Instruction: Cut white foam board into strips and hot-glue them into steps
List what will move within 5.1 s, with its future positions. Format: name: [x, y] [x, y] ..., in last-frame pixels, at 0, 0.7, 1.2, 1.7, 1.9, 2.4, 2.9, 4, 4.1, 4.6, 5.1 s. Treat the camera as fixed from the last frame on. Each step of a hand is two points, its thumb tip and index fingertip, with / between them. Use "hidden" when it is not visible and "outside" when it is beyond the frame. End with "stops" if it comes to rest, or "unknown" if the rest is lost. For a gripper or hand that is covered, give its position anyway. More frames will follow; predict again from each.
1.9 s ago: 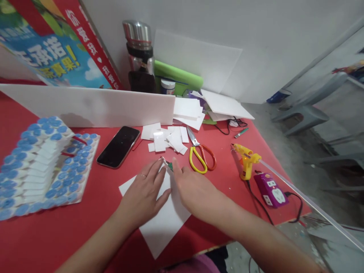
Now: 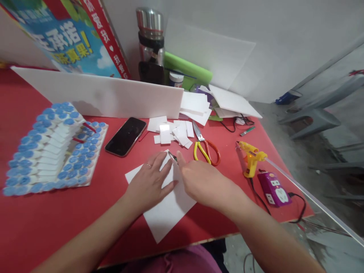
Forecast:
green utility knife: [175, 159] [175, 157] [175, 157] [175, 158] [174, 157] [174, 159] [176, 161] [179, 166] [179, 166] [180, 167] [185, 171]
left hand: [175, 180]/[174, 160] [176, 180]/[174, 162] [176, 181]/[172, 161] [176, 181]/[172, 161] [175, 180]/[173, 160] [175, 179]/[175, 161] [175, 179]/[174, 162] [176, 180]/[175, 162] [181, 185]/[175, 160] [186, 188]/[173, 159] [185, 188]/[173, 159]
right hand: [192, 177]/[179, 154] [189, 175]/[178, 147] [186, 175]/[179, 149] [185, 175]/[178, 150] [184, 175]/[177, 149] [186, 176]/[178, 151] [187, 175]/[179, 155] [195, 183]/[183, 159] [196, 183]/[183, 159] [199, 187]/[183, 163] [202, 190]/[186, 166]

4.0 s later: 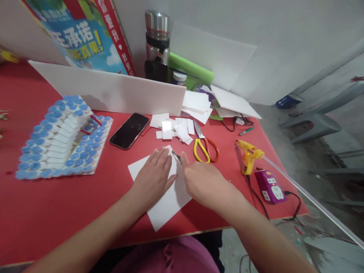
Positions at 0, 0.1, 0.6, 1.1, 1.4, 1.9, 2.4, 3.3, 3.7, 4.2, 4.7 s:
green utility knife: [179, 159] [180, 159] [181, 160] [185, 164] [186, 166] [188, 169] [191, 174] [195, 181] [198, 185] [202, 192] [209, 205]
left hand: [176, 173]/[175, 156] [180, 178]/[176, 154] [185, 181]/[173, 153] stops
right hand: [194, 175]/[183, 154] [194, 176]/[183, 153] [197, 179]/[183, 157] [200, 182]/[186, 160] [201, 185]/[188, 162] [204, 189]/[189, 161] [204, 193]/[192, 165] [212, 203]/[196, 173] [218, 209]/[198, 179] [222, 218]/[203, 185] [232, 232]/[211, 196]

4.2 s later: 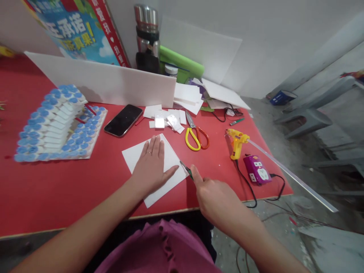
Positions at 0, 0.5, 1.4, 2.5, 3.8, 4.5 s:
green utility knife: [189, 172] [197, 184] [202, 162] hidden [198, 156] [198, 156]
smaller white foam board sheet: [155, 169] [154, 168] [152, 172] [150, 178] [140, 190] [146, 173]
thin white foam strip: hidden hidden [176, 157] [187, 146] hidden hidden
right hand: [208, 195]/[192, 168] [216, 207]/[199, 178] [205, 168]/[204, 156] [194, 154]/[195, 156] [139, 150]/[146, 151] [167, 153]/[165, 145]

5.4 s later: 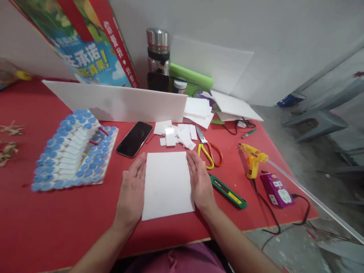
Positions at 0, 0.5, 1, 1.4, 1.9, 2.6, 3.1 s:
green utility knife: [226, 191] [226, 191] [212, 175] [212, 171] stops
larger white foam board sheet: [235, 106] [235, 106] [235, 106] [235, 106] [234, 104] [232, 108] [196, 120]
left hand: [124, 168]/[145, 156] [111, 151]/[134, 137] [132, 152]/[142, 139] [133, 150]/[143, 141] [142, 151]/[148, 143] [153, 154]/[156, 149] [140, 150]/[144, 142]
right hand: [203, 162]/[192, 150] [222, 184]/[224, 174] [213, 180]/[213, 170] [205, 162]/[203, 152] [232, 104]/[224, 110] [212, 128]/[219, 138] [214, 158]/[207, 161]

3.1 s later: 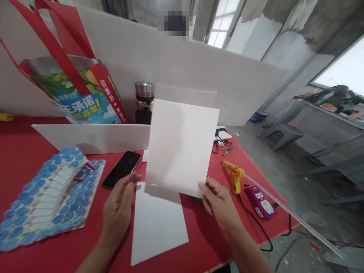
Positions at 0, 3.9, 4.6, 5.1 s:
smaller white foam board sheet: [159, 220] [213, 241] [159, 241] [143, 258]
larger white foam board sheet: [182, 147] outside outside [176, 256]
left hand: [131, 183]/[135, 174] [95, 260]/[89, 238] [114, 264]/[118, 232] [126, 253]/[124, 218]
right hand: [199, 182]/[195, 185] [215, 220]/[208, 208] [173, 220]/[176, 195] [164, 232]/[167, 207]

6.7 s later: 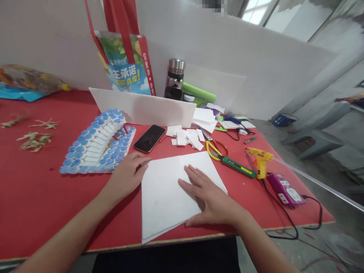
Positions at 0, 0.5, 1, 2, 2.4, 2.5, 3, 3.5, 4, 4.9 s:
left hand: [148, 164]/[152, 162] [166, 158]/[168, 162] [165, 158]/[167, 160] [164, 159]/[168, 159] [166, 158]/[171, 159] [167, 158]/[171, 159] [166, 157]/[170, 156] [144, 159]/[147, 160] [145, 161]/[148, 166] [146, 161]/[154, 164]
right hand: [186, 232]/[177, 182] [187, 228]/[177, 179] [185, 230]/[176, 179] [186, 231]/[178, 180] [196, 230]/[189, 176] [198, 227]/[190, 177] [192, 223]/[186, 179] [191, 222]/[183, 184] [190, 222]/[183, 184] [189, 220]/[182, 183]

